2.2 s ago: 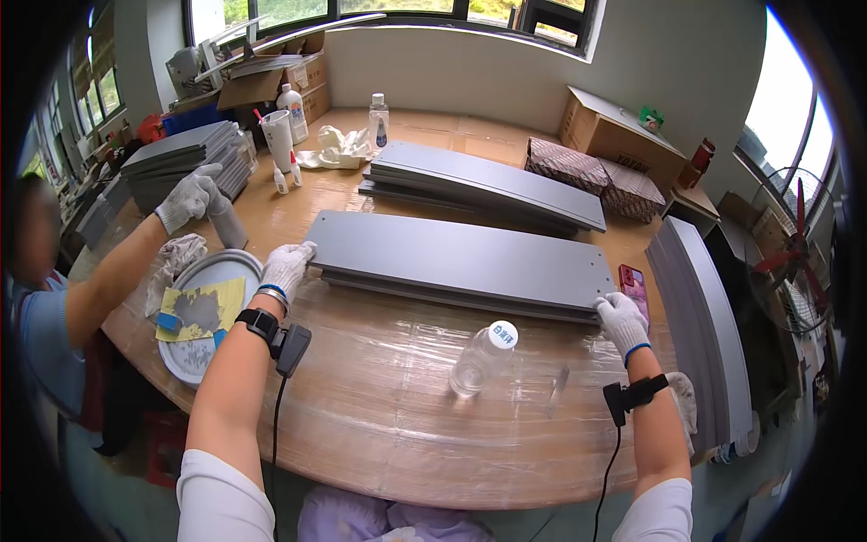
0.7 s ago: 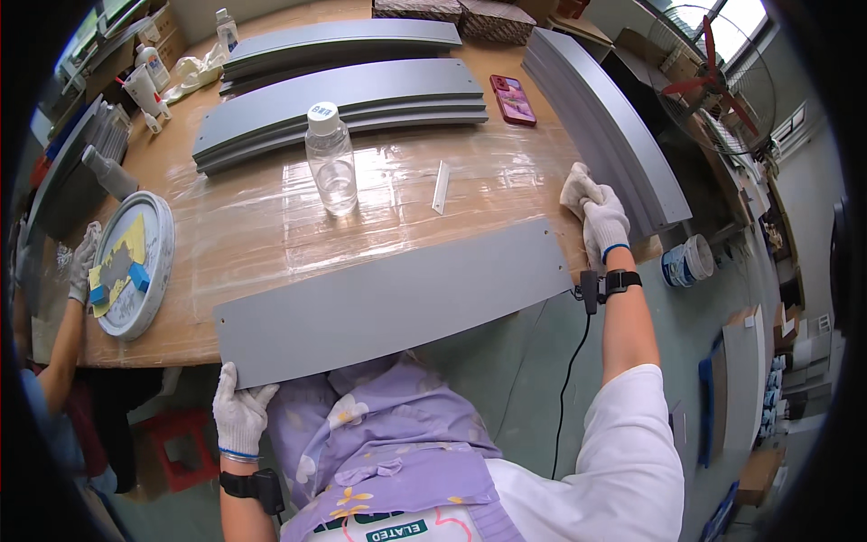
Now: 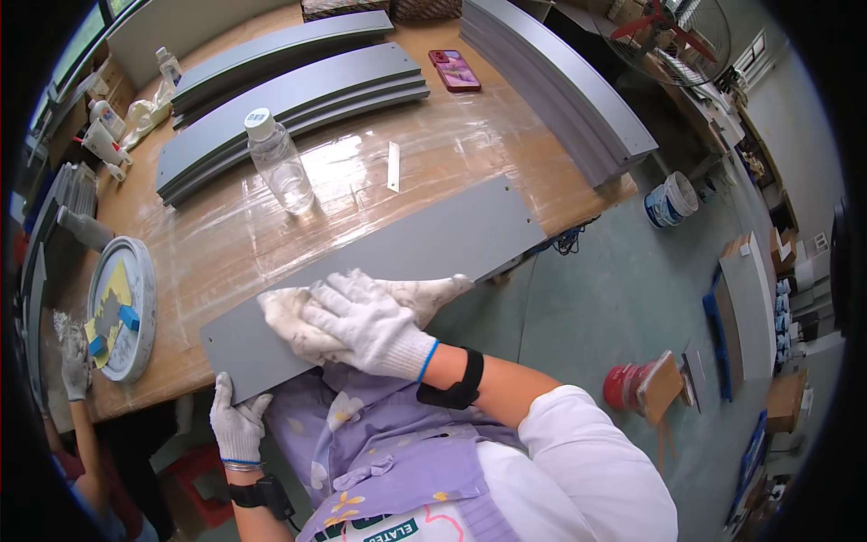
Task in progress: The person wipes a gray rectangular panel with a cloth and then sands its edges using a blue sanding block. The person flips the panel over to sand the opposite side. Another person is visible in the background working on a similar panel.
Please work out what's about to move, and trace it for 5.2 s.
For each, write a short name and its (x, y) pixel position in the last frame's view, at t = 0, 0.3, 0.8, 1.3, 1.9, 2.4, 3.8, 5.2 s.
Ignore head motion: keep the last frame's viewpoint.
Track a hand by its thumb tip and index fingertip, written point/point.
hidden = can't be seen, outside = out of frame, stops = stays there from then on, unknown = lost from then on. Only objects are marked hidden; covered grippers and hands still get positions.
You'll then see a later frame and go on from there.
gray rectangular panel: (383, 264) (381, 287) (375, 287) (374, 287) (374, 288) (373, 287) (318, 308) (306, 318)
stained white cloth: (339, 312) (586, 202) (520, 214) (512, 214) (506, 212) (511, 211) (268, 359) (322, 274)
left hand: (217, 373)/(230, 365) (219, 373)/(232, 364) (219, 374)/(231, 366) (219, 374)/(232, 366) (219, 374)/(232, 366) (219, 375)/(231, 366) (198, 413)/(228, 372) (223, 354)/(215, 357)
right hand: (346, 340)/(324, 291) (577, 226)/(592, 207) (512, 248)/(535, 228) (506, 247)/(529, 228) (508, 247)/(524, 227) (513, 239)/(531, 223) (254, 424)/(220, 406) (354, 283)/(319, 244)

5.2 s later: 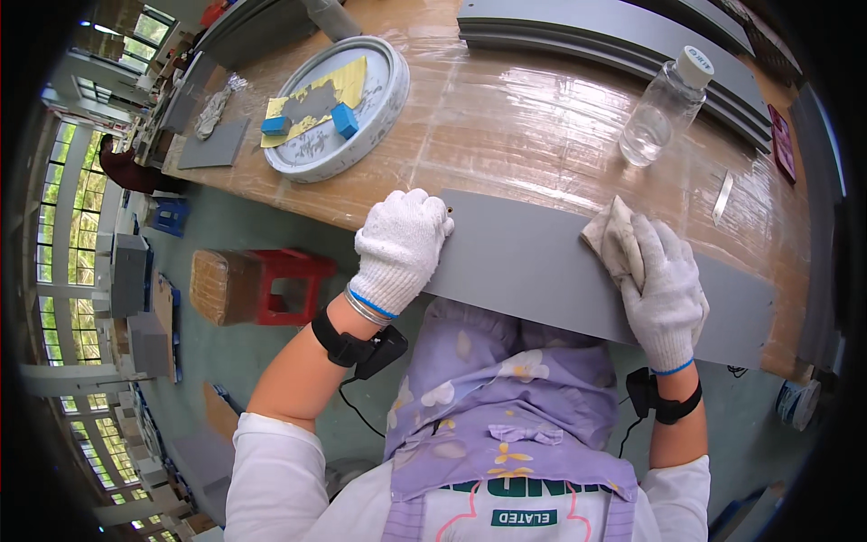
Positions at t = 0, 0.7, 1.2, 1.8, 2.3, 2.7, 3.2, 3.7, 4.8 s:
gray rectangular panel: (576, 271) (572, 272) (569, 271) (570, 270) (570, 271) (572, 269) (572, 270) (612, 269) (604, 269)
stained white cloth: (616, 241) (616, 242) (615, 241) (617, 242) (619, 240) (618, 239) (620, 239) (643, 253) (646, 246)
clear plastic bottle with white cap: (664, 108) (664, 108) (664, 108) (664, 108) (664, 108) (664, 108) (664, 108) (664, 108) (399, 275)
left hand: (448, 230)/(437, 227) (451, 240)/(440, 237) (442, 233)/(431, 231) (421, 274)/(414, 272) (421, 279)/(415, 277) (423, 268)/(416, 266) (424, 271)/(415, 270) (459, 247)/(445, 226) (384, 305)/(390, 229)
right hand: (635, 276)/(642, 217) (638, 276)/(642, 218) (638, 274)/(641, 219) (638, 272)/(641, 216) (638, 268)/(642, 214) (637, 265)/(641, 211) (636, 266)/(645, 212) (629, 301)/(641, 244) (633, 280)/(656, 249)

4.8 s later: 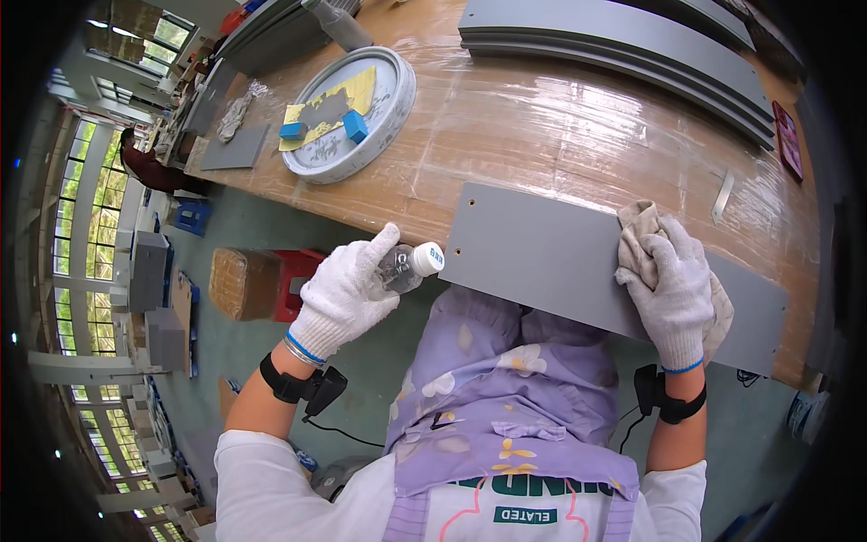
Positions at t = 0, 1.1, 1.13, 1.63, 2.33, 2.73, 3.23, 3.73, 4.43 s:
gray rectangular panel: (599, 267) (599, 268) (599, 267) (604, 270) (608, 265) (645, 254) (625, 246) (643, 266) (643, 255)
stained white cloth: (641, 244) (641, 241) (641, 241) (643, 248) (655, 235) (499, 264) (467, 247) (478, 218) (475, 252)
clear plastic bottle with white cap: (400, 268) (363, 230) (364, 229) (410, 152) (468, 74) stops
left hand: (386, 297)/(392, 226) (366, 237)/(390, 190) (366, 236)/(390, 189) (419, 190)/(391, 122) (535, 235)/(512, 160) (621, 319)/(624, 266) (620, 307)/(617, 256) (640, 317)/(642, 273) (629, 312)/(623, 263)
right hand: (630, 278)/(650, 246) (629, 276)/(651, 247) (630, 276)/(651, 247) (628, 276)/(649, 216) (643, 247)/(660, 207) (498, 285)/(485, 240) (475, 251)/(454, 229) (488, 231)/(469, 208) (487, 268)/(460, 245)

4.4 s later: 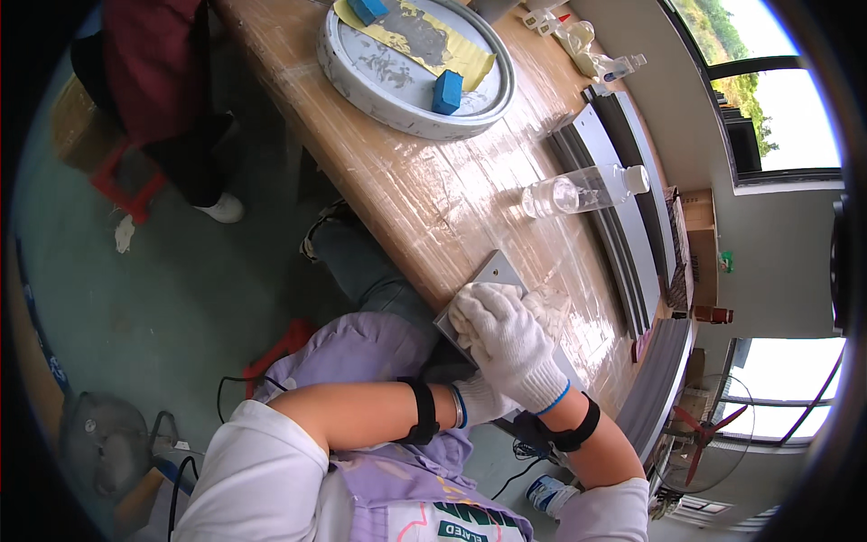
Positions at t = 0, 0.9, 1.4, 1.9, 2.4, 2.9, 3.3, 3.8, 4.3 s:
gray rectangular panel: (555, 369) (517, 359) (510, 358) (537, 377) (531, 380) (524, 377) (510, 365) (530, 383) (534, 385)
stained white cloth: (471, 314) (486, 269) (477, 260) (569, 380) (568, 441) (565, 438) (561, 468) (565, 464) (562, 459)
left hand: (527, 399)/(536, 365) (533, 386)/(546, 351) (527, 380)/(526, 356) (499, 396)/(532, 357) (496, 320)/(513, 269) (504, 337)/(524, 290) (458, 265)/(478, 208) (456, 343)/(514, 327) (462, 351)/(518, 333)
right hand: (473, 333)/(461, 299) (491, 290)/(479, 258) (484, 272)/(473, 236) (571, 378)/(579, 361) (573, 391)/(591, 379) (559, 400)/(573, 388) (582, 457)/(595, 451) (572, 449)/(576, 444) (566, 451)/(568, 444)

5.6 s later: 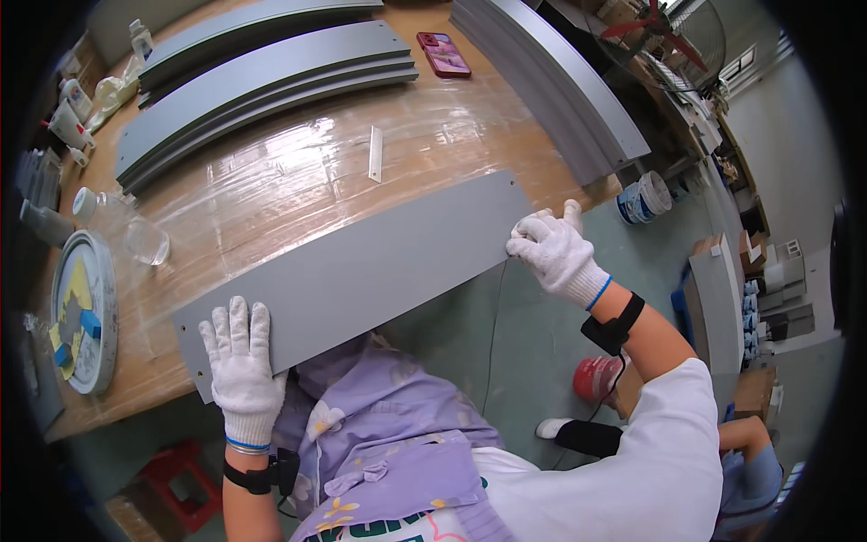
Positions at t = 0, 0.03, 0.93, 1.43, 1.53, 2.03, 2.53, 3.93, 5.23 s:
gray rectangular panel: (368, 274) (366, 275) (332, 291) (355, 278) (360, 278) (364, 275) (369, 276) (368, 276) (317, 297)
stained white cloth: (549, 224) (546, 224) (448, 276) (493, 234) (512, 238) (502, 229) (488, 225) (494, 225) (504, 227)
left hand: (274, 362)/(257, 305) (274, 362)/(257, 306) (287, 360)/(258, 304) (271, 368)/(211, 318) (283, 367)/(220, 313) (269, 283)/(255, 276) (296, 265)/(283, 267) (303, 266)/(292, 269) (235, 305)/(190, 278)
right hand: (527, 259)/(519, 253) (518, 265)/(509, 259) (380, 239)/(376, 213) (457, 186)/(469, 158) (483, 184)/(501, 162) (469, 188)/(473, 156) (472, 191)/(475, 157) (474, 190)/(477, 156) (459, 192)/(464, 159)

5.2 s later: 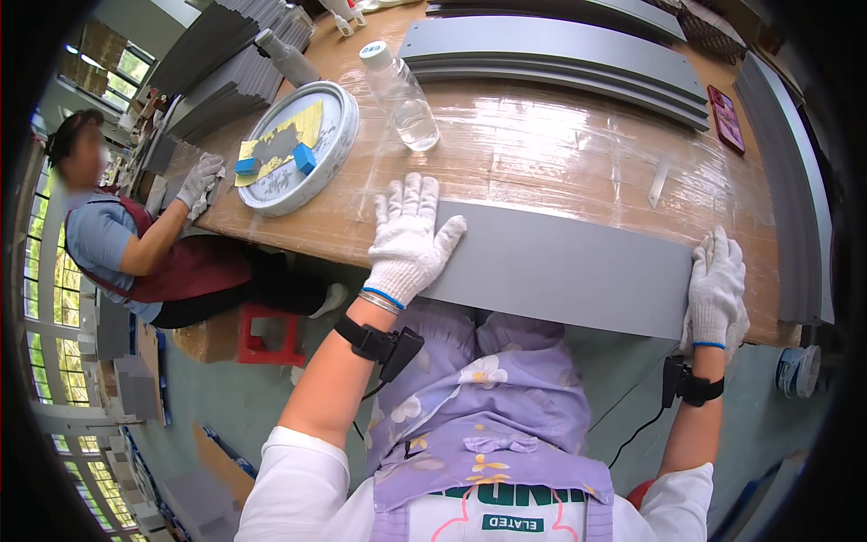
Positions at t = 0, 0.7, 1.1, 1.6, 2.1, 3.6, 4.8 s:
gray rectangular panel: (549, 267) (608, 273) (631, 249) (640, 221) (579, 235) (485, 274) (451, 281)
stained white cloth: (711, 309) (746, 364) (788, 255) (782, 220) (747, 268) (294, 211) (294, 211)
blue sanding block: (305, 159) (305, 159) (305, 159) (305, 159) (305, 159) (305, 159) (397, 207)
left hand: (472, 227)/(440, 181) (440, 296)/(451, 245) (437, 247)/(453, 216) (418, 198)/(399, 182) (427, 241)/(412, 216) (428, 296)/(449, 279) (416, 301)/(428, 275)
right hand: (700, 254)/(717, 227) (771, 315)/(784, 307) (724, 241)/(750, 195) (756, 191)/(767, 162) (781, 253)/(768, 236) (366, 117)/(365, 92) (406, 200)/(423, 186)

